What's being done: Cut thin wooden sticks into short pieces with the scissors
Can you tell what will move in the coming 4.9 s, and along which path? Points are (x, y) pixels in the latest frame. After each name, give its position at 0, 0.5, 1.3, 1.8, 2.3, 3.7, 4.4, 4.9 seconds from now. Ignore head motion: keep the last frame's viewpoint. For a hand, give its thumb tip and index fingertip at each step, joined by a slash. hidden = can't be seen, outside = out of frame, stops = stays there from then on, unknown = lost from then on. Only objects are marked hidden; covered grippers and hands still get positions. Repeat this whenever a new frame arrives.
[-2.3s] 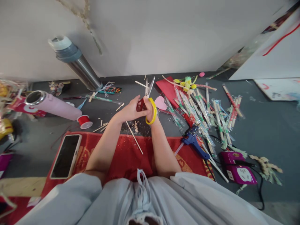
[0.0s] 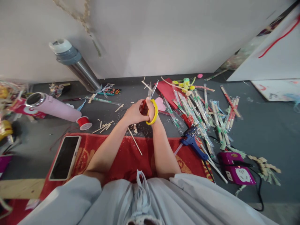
scissors with red and yellow handles: (149, 102) (148, 102) (139, 103) (137, 103) (135, 105) (147, 98) (137, 103) (135, 104)
short thin wooden stick: (147, 86) (144, 85) (134, 91) (129, 95) (125, 97) (136, 88) (128, 96) (127, 96)
left hand: (149, 119)/(148, 103) (148, 118)/(147, 101) (130, 98)/(135, 90) (125, 99)/(130, 101) (125, 99)/(125, 106) (143, 110)/(136, 115) (127, 97)/(127, 97) (125, 98)/(129, 100)
right hand: (148, 95)/(141, 104) (146, 96)/(140, 104) (132, 103)/(138, 106) (127, 108)/(136, 104) (125, 111)/(135, 104) (138, 102)/(148, 99) (128, 108)/(137, 103) (126, 110)/(135, 104)

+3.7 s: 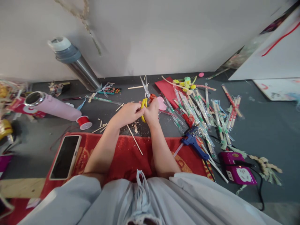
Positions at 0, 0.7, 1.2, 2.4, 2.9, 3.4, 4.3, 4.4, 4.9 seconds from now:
scissors with red and yellow handles: (147, 97) (137, 103) (136, 103) (150, 99) (153, 99) (143, 101) (136, 104) stops
short thin wooden stick: (136, 88) (128, 95) (128, 95) (146, 84) (152, 83) (135, 90) (131, 92) stops
left hand: (144, 110)/(137, 115) (127, 96)/(127, 96) (125, 97)/(129, 99) (147, 108)/(141, 95) (152, 121)/(144, 96) (129, 99)/(137, 94) (129, 95)/(131, 97) stops
right hand: (139, 101)/(148, 98) (128, 107)/(137, 102) (126, 109)/(136, 103) (149, 94)/(139, 103) (154, 95)/(140, 102) (138, 100)/(136, 108) (129, 104)/(134, 111) (129, 105)/(134, 111) (129, 104)/(133, 113)

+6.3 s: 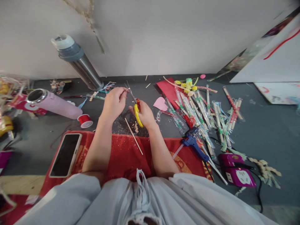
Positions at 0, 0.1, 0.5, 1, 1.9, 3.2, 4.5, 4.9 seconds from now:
scissors with red and yellow handles: (135, 103) (136, 103) (136, 103) (136, 103) (149, 100) (138, 103) (136, 104) (136, 105)
short thin wooden stick: (127, 90) (127, 90) (128, 92) (129, 93) (141, 83) (130, 92) (130, 95) (130, 96)
left hand: (125, 93)/(128, 95) (125, 93)/(128, 96) (126, 94)/(128, 97) (126, 95)/(129, 98) (138, 100)/(130, 86) (129, 96)/(129, 93) (127, 97)/(128, 102) (125, 100)/(128, 104)
right hand: (128, 106)/(135, 108) (128, 107)/(135, 108) (129, 106)/(135, 107) (128, 106)/(134, 108) (147, 96)/(140, 105) (131, 104)/(138, 106) (129, 107)/(136, 110) (128, 109)/(136, 109)

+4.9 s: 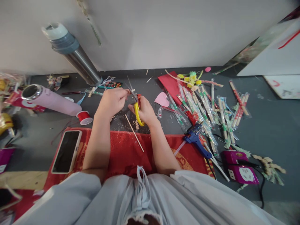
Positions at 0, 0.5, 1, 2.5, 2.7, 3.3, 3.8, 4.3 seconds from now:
scissors with red and yellow handles: (136, 101) (136, 101) hidden (154, 96) (154, 96) (155, 96) (149, 96) (138, 98)
short thin wooden stick: (130, 91) (129, 92) hidden hidden (154, 80) (156, 80) (142, 82) (132, 88)
left hand: (124, 96)/(128, 100) (122, 96)/(127, 100) (127, 87)/(127, 80) (149, 116)/(147, 90) (149, 116)/(147, 91) (149, 116)/(147, 91) (133, 95)/(138, 91) (128, 92)/(131, 93)

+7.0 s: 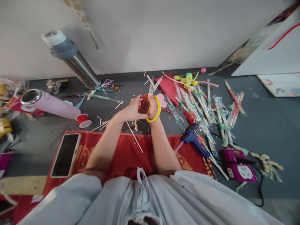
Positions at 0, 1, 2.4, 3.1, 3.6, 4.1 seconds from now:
scissors with red and yellow handles: (151, 97) (143, 97) (136, 100) (135, 101) (135, 101) (154, 96)
short thin wooden stick: (150, 81) (134, 84) (129, 89) (129, 90) (129, 91) (155, 80)
left hand: (147, 117)/(145, 95) (126, 91)/(132, 87) (126, 92)/(130, 91) (125, 94)/(129, 97) (124, 95)/(130, 97) (148, 110)/(139, 91)
right hand: (152, 91)/(140, 100) (137, 97)/(137, 104) (127, 102)/(136, 104) (126, 103)/(135, 105) (126, 102)/(136, 107) (157, 89)/(142, 99)

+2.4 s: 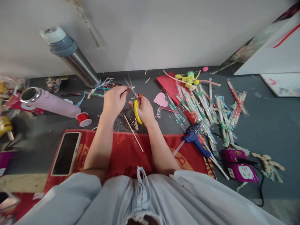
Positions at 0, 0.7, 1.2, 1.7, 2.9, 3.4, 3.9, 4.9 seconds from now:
scissors with red and yellow handles: (136, 99) (136, 100) (136, 99) (155, 95) (154, 96) (139, 98) stops
short thin wooden stick: (130, 88) (130, 89) (130, 90) (156, 79) (153, 78) (133, 88) (129, 89) (129, 89)
left hand: (126, 91)/(131, 90) (125, 92)/(129, 96) (125, 93)/(130, 96) (148, 109)/(139, 90) (147, 111)/(146, 93) (129, 92)/(133, 90) (125, 93)/(130, 95) (128, 92)/(132, 94)
right hand: (128, 101)/(136, 103) (127, 102)/(135, 104) (127, 101)/(136, 106) (158, 88)/(142, 98) (153, 90)/(143, 98) (131, 99)/(138, 101) (129, 101)/(138, 98) (127, 102)/(137, 98)

